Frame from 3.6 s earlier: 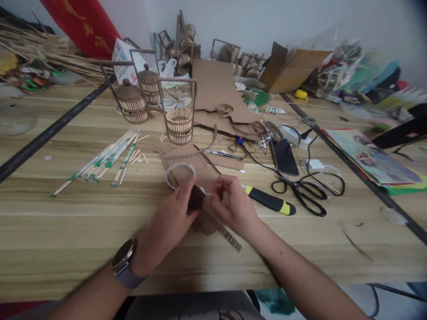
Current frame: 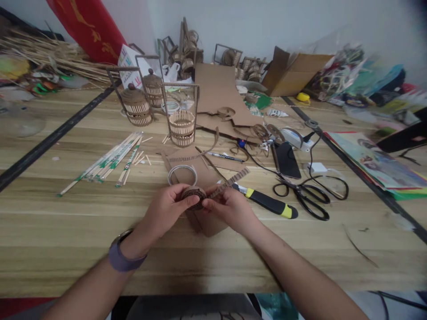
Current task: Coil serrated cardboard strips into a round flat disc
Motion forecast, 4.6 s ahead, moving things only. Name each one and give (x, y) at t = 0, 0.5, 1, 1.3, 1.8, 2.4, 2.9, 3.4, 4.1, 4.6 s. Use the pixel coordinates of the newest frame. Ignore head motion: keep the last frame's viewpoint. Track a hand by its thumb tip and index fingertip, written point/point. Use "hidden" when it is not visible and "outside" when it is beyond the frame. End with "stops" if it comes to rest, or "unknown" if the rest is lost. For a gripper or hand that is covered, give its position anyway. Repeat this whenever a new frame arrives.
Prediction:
coiled cardboard disc: (193, 197) (190, 193) (195, 202) (199, 206) (201, 204) (201, 199) (204, 202) (201, 189) (186, 190) (187, 198)
left hand: (200, 196)/(199, 195) (196, 192)/(197, 189) (200, 204)/(199, 206) (200, 210)/(201, 212) (201, 208)/(204, 197) (195, 198)/(199, 194) (197, 202)/(206, 205) (196, 198)/(195, 177) (197, 202)/(189, 178) (200, 207)/(191, 191)
right hand: (201, 201)/(203, 206) (209, 190)/(211, 192) (204, 203)/(206, 208) (202, 210)/(206, 210) (203, 208)/(209, 212) (210, 197)/(211, 202) (206, 205)/(211, 210) (206, 191)/(217, 205) (201, 203)/(208, 209) (208, 194)/(208, 198)

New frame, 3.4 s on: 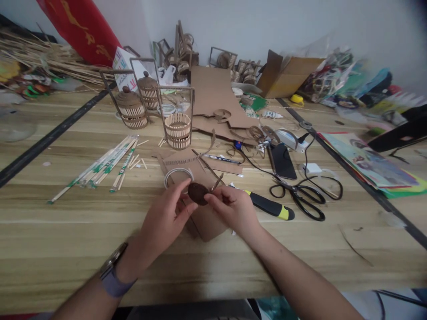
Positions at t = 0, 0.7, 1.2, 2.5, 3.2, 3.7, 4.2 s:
coiled cardboard disc: (198, 193) (183, 194) (184, 202) (197, 222) (195, 218) (196, 219) (195, 213)
thin white tape roll: (179, 180) (179, 180) (179, 180) (204, 193) (197, 186) (199, 188) (188, 184)
left hand: (193, 202)/(192, 181) (194, 206)/(186, 181) (197, 211)/(188, 194) (207, 245)/(205, 213) (203, 232)/(202, 207) (203, 234)/(203, 209) (204, 227)/(200, 202)
right hand: (203, 195)/(215, 209) (198, 207)/(205, 212) (205, 197)/(205, 201) (224, 180)/(224, 164) (220, 186)/(207, 175) (218, 186)/(206, 177) (238, 168)/(241, 162)

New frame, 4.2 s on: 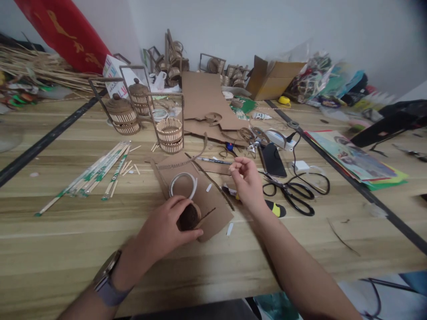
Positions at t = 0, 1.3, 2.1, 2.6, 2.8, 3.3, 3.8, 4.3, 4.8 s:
coiled cardboard disc: (189, 216) (192, 214) (196, 216) (199, 220) (198, 220) (197, 218) stops
small white tape piece: (230, 172) (202, 201) (209, 195) (212, 201) (211, 206) (208, 210) stops
left hand: (199, 229)/(194, 204) (200, 230)/(198, 202) (196, 229)/(214, 227) (195, 224)/(202, 214) (194, 224)/(200, 215) (196, 225)/(203, 219) (195, 225)/(207, 220) (198, 226)/(213, 218) (197, 225)/(213, 218)
right hand: (230, 168)/(232, 163) (200, 207)/(207, 175) (217, 191)/(213, 177) (217, 196)/(213, 179) (215, 200)/(208, 185) (209, 201)/(205, 189) (207, 201)/(207, 190) stops

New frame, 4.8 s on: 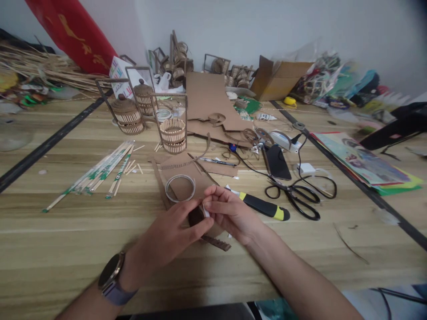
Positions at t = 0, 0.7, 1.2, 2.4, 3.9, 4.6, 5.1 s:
small white tape piece: (206, 212) (207, 214) (202, 209) (198, 204) (198, 200) (199, 201) (201, 202)
left hand: (198, 226)/(214, 220) (196, 227)/(207, 225) (192, 224)/(199, 219) (190, 213)/(197, 195) (187, 214)/(197, 196) stops
right hand: (206, 205)/(206, 193) (204, 202)/(206, 179) (200, 210)/(200, 191) (205, 204)/(199, 192) (208, 201)/(198, 192) (206, 204)/(198, 196) (208, 208)/(205, 199)

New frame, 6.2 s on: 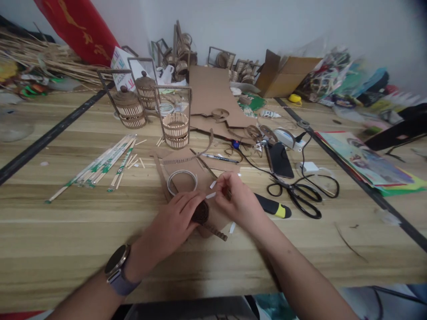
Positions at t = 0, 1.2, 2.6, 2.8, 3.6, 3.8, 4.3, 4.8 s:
coiled cardboard disc: (201, 212) (190, 195) (181, 197) (179, 197) (191, 218) (191, 219) (189, 214) (186, 215)
left hand: (191, 214)/(208, 196) (194, 202)/(184, 175) (190, 197)/(188, 193) (191, 196)/(187, 193) (200, 223)/(197, 222) (199, 225)/(197, 223) (197, 213)/(194, 212) (200, 220)/(195, 213)
right hand: (220, 193)/(219, 186) (201, 199)/(208, 211) (206, 197)/(207, 198) (210, 197)/(206, 199) (205, 215)/(203, 212) (204, 217)/(201, 215) (203, 220)/(199, 217) (197, 222)/(201, 218)

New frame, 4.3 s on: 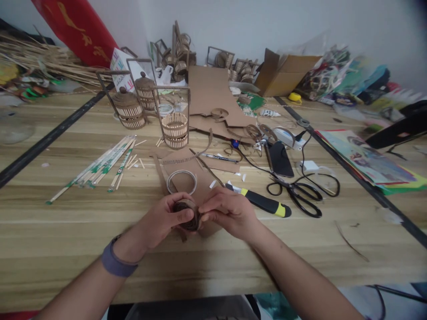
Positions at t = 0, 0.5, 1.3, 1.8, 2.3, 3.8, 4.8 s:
coiled cardboard disc: (187, 214) (185, 215) (187, 211) (186, 213) (188, 211) (176, 186) (188, 195)
long serrated cardboard strip: (214, 175) (214, 175) (214, 175) (214, 175) (214, 175) (211, 176) (229, 169)
left hand: (195, 213)/(194, 212) (199, 219)/(194, 213) (201, 224)/(193, 207) (202, 236)/(195, 186) (201, 227)/(194, 190) (184, 188)/(182, 176) (198, 201)/(195, 185)
right hand: (201, 219)/(197, 216) (196, 221)/(200, 218) (196, 223)/(198, 204) (190, 235)/(180, 196) (194, 226)/(183, 197) (198, 197)/(204, 194) (231, 166)/(228, 175)

